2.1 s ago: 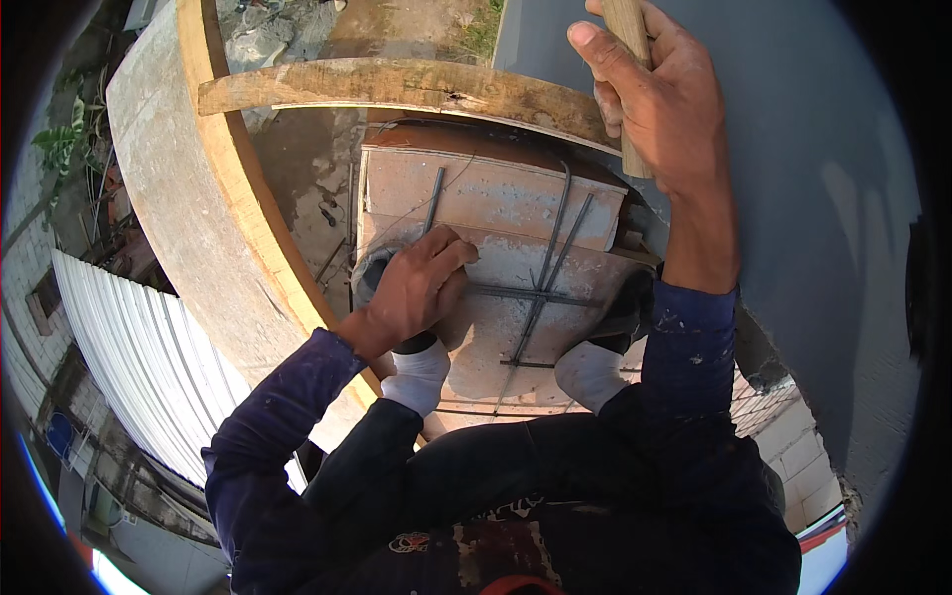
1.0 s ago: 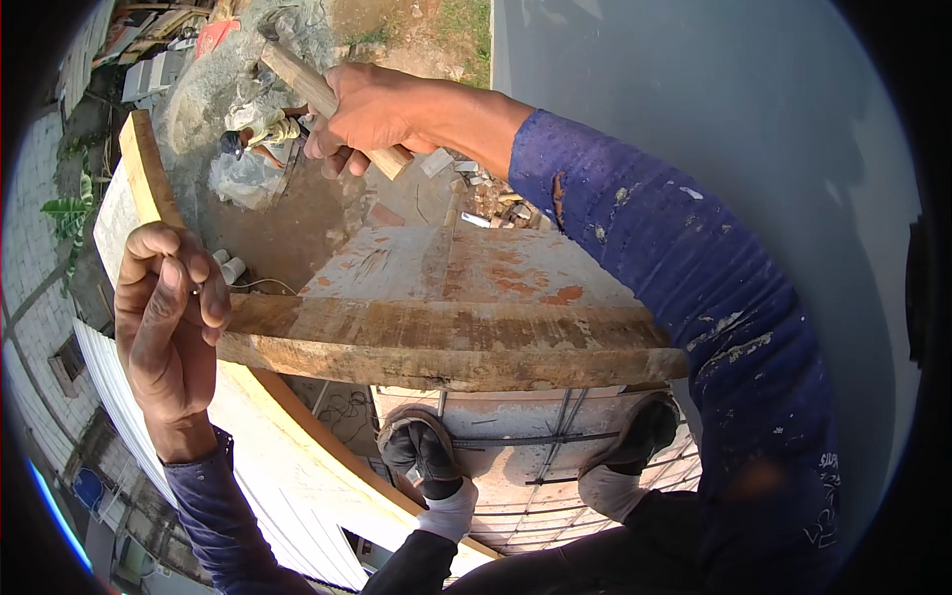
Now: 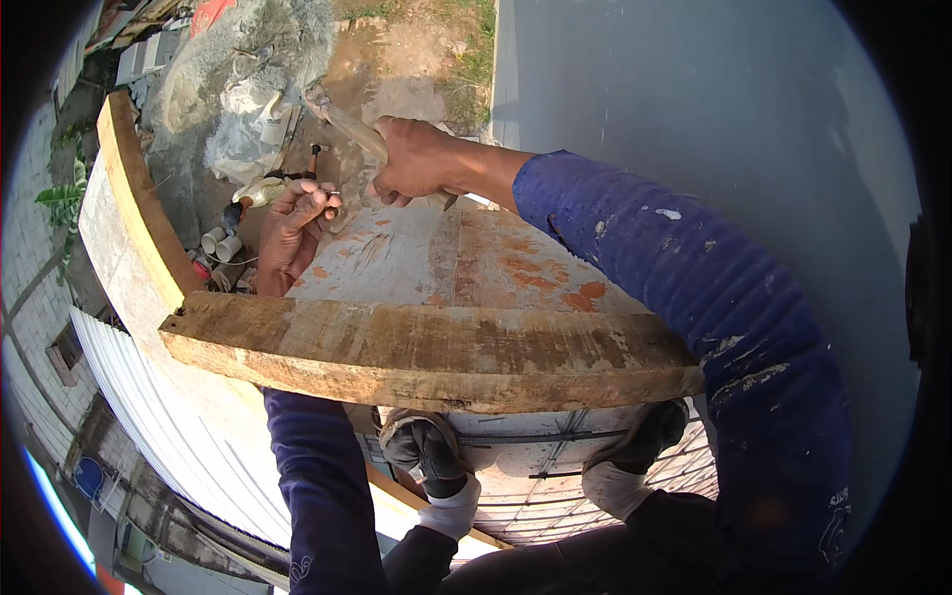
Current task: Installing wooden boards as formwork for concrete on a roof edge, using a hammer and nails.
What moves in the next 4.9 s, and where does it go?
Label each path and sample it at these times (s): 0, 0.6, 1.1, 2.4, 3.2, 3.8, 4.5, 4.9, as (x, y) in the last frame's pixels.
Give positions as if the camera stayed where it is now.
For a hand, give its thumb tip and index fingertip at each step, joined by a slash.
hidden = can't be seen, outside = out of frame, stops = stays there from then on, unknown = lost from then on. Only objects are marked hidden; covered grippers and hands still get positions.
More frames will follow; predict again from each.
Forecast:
claw hammer with wooden handle: (366, 137) (411, 124) (453, 132) (462, 147) (473, 150) (483, 137) (497, 160) (505, 184)
small steel nail: (333, 193) (416, 176) hidden (481, 204) (473, 204) hidden hidden hidden
left hand: (317, 191)/(313, 185) (405, 177)/(406, 172) (418, 202)/(434, 190) (464, 228)/(475, 218) (454, 191)/(473, 191) (468, 232)/(484, 213) stops
right hand: (379, 191)/(383, 158) (433, 174)/(433, 151) (484, 178)/(485, 162) (480, 197)/(489, 175) (480, 195)/(483, 176) (486, 155)/(512, 170) (539, 214)/(529, 215) (531, 229)/(527, 225)

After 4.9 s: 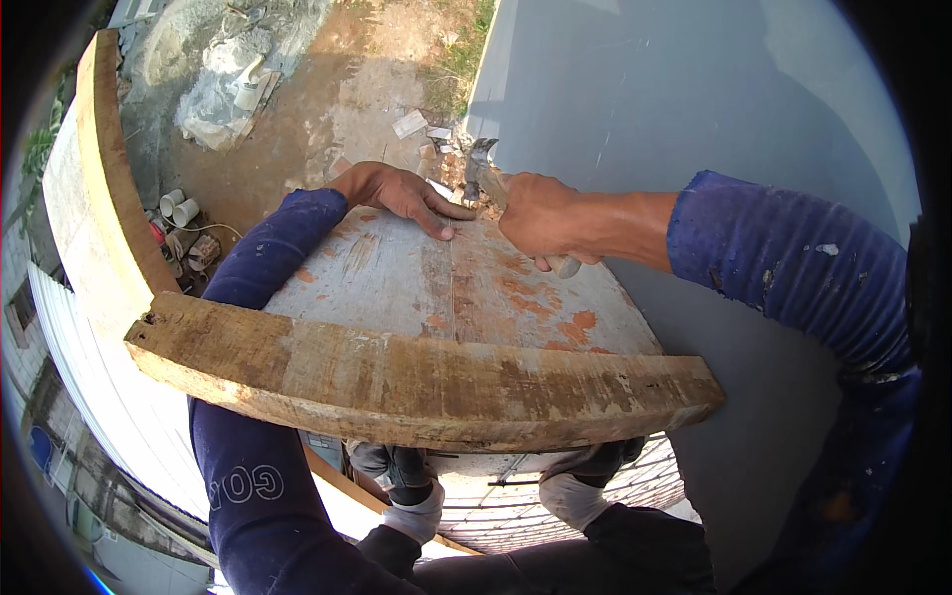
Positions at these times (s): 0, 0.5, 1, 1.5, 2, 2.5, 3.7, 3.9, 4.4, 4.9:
claw hammer with wooden handle: (498, 193) (496, 177) (512, 154) (508, 212) (515, 193) (531, 151) (534, 202) (529, 181) (525, 182) (537, 158)
left hand: (455, 240)/(468, 218) (450, 230)/(465, 207) (448, 233)/(456, 211) (445, 231)/(452, 213) (442, 231)/(449, 212) (435, 224)/(441, 210) (434, 224)/(440, 207) (430, 222)/(438, 206) stops
right hand: (518, 243)/(514, 237) (514, 234)/(521, 203) (522, 207)/(532, 165) (524, 247)/(528, 208) (528, 229)/(535, 200) (535, 189)/(548, 161) (574, 198)/(574, 178) (572, 185)/(571, 166) (555, 195)/(565, 183) (529, 175)/(541, 180)

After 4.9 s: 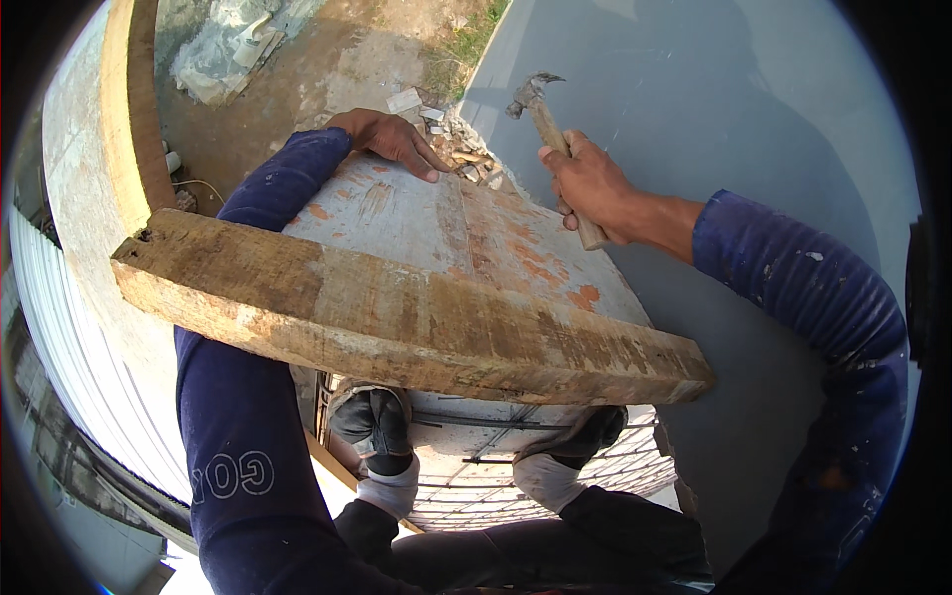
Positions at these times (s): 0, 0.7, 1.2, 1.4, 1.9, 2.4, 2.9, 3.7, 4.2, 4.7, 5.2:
claw hammer with wooden handle: (553, 141) (518, 185) (543, 132) (519, 186) (527, 186) (550, 123) (532, 156) (503, 63) (548, 108) (597, 166) (563, 132)
small steel nail: hidden hidden hidden hidden hidden hidden hidden (420, 483) (420, 483) (420, 483) (404, 461)
left hand: (436, 184)/(438, 171) (436, 186)/(438, 171) (437, 184)/(438, 172) (441, 180)/(440, 169) (434, 185)/(438, 169) (436, 182)/(436, 169) (433, 179)/(434, 167) (324, 115)/(329, 115) (323, 226)/(316, 217) (461, 356)/(473, 344) (449, 401)/(445, 386)
right hand: (545, 155)/(553, 163) (518, 194)/(520, 180) (533, 153)/(536, 144) (534, 180)/(538, 167) (532, 195)/(538, 180) (534, 155)/(536, 145) (535, 178)/(533, 169) (553, 117)/(568, 125) (505, 120)/(516, 124) (508, 133)/(527, 143) (517, 155)/(537, 174)

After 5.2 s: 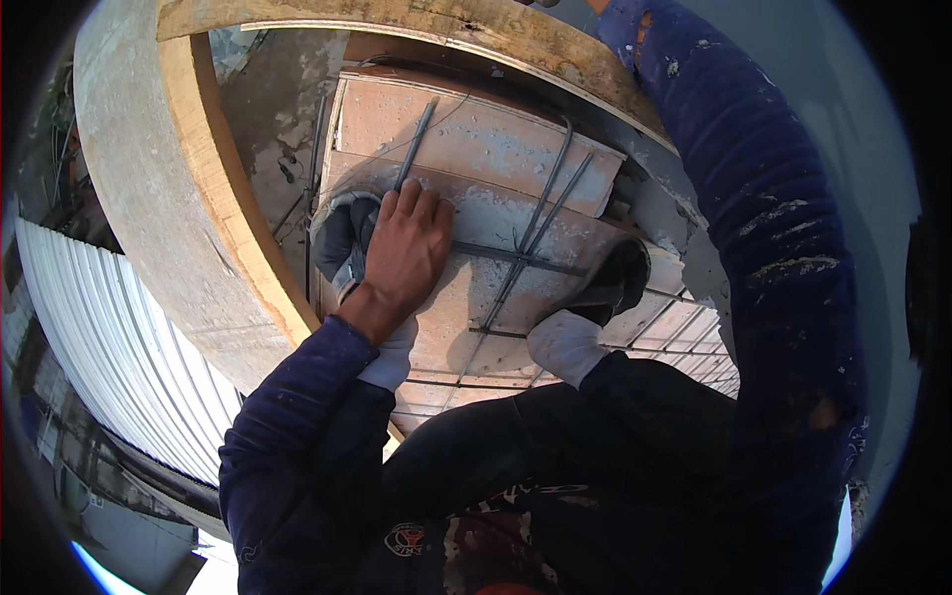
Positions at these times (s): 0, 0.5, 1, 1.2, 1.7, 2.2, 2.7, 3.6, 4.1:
small steel nail: (364, 177) (345, 133) hidden hidden hidden (399, 22) (412, 31) (425, 24) (427, 28)
left hand: (439, 223)/(435, 210) (365, 143)/(362, 129) (126, 8)/outside (130, 70)/(140, 65) (269, 124)/(275, 116) (389, 25)/(392, 29) (403, 37)/(406, 39) (416, 31)/(418, 34) (415, 38)/(420, 37)
right hand: outside outside outside outside (471, 3)/(495, 9) (473, 13)/(497, 14) (473, 12)/(492, 15) outside/(502, 0) outside/(505, 0)

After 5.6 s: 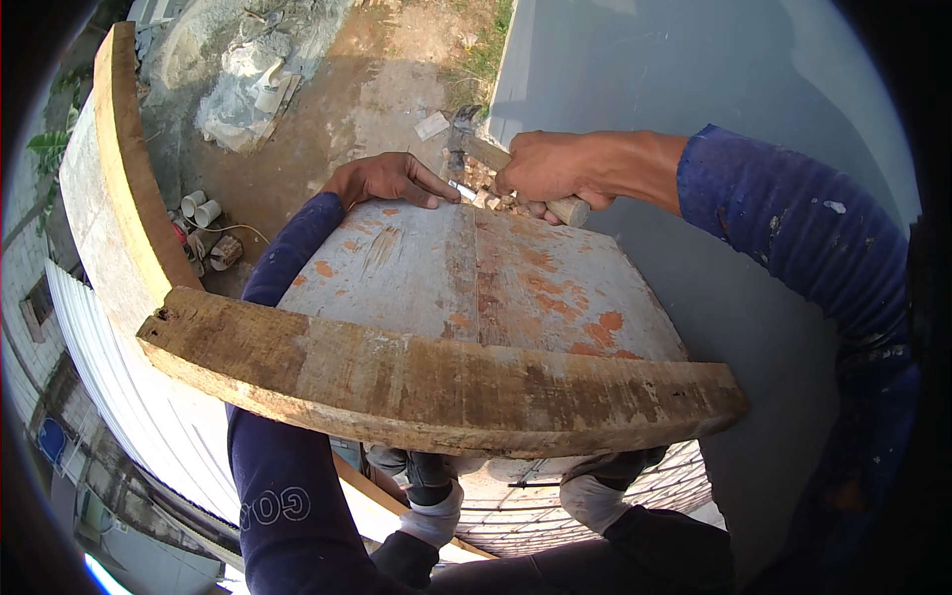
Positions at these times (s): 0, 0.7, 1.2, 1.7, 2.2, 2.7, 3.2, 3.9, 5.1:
claw hammer with wooden handle: (494, 158) (497, 165) (493, 121) (523, 106) (496, 177) (516, 179) (528, 113) (510, 151) (519, 111)
left hand: (436, 212)/(453, 198) (434, 213)/(451, 199) (429, 190)/(402, 203) (431, 188)/(400, 204) (425, 191)/(398, 204) stops
right hand: (502, 190)/(528, 208) (503, 192)/(529, 208) (492, 163)/(513, 180) (507, 143)/(520, 153) (501, 177)/(521, 181) (518, 206)/(539, 205) (522, 161)/(543, 167) (511, 204)/(532, 205) (502, 176)/(518, 192)

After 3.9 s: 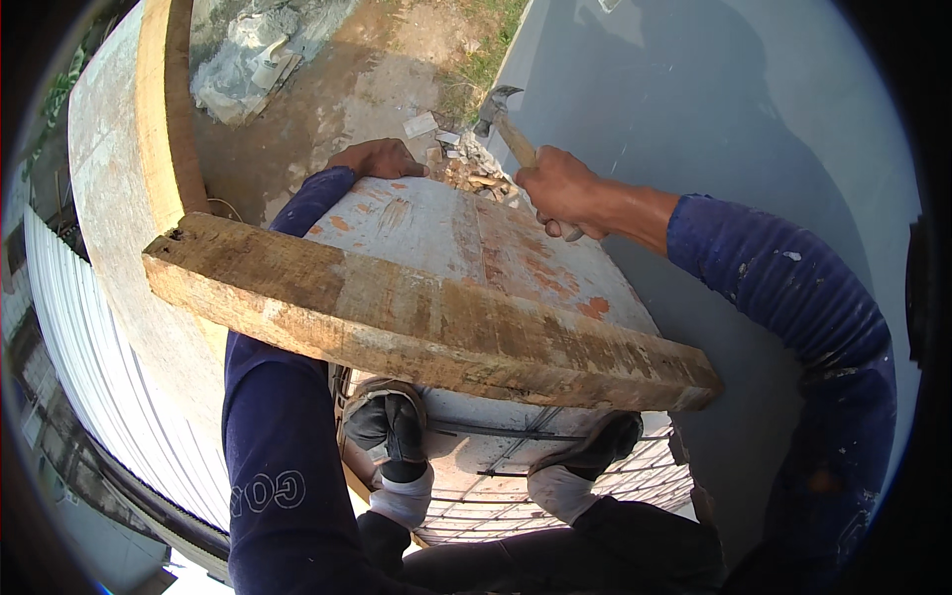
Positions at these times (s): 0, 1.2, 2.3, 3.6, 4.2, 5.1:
claw hammer with wooden handle: (521, 147) (535, 113) (580, 98) (587, 319) (582, 499) (614, 462)
left hand: (426, 175)/(397, 183) (427, 170)/(398, 179) (364, 220)/(368, 218) (584, 380)/(592, 345) (477, 409)/(542, 389) (554, 329)/(595, 268)
right hand: (516, 195)/(532, 200) (511, 168)/(522, 185) (527, 68)/(542, 82) (561, 387)/(637, 343) (600, 526)/(617, 501) (622, 491)/(639, 473)

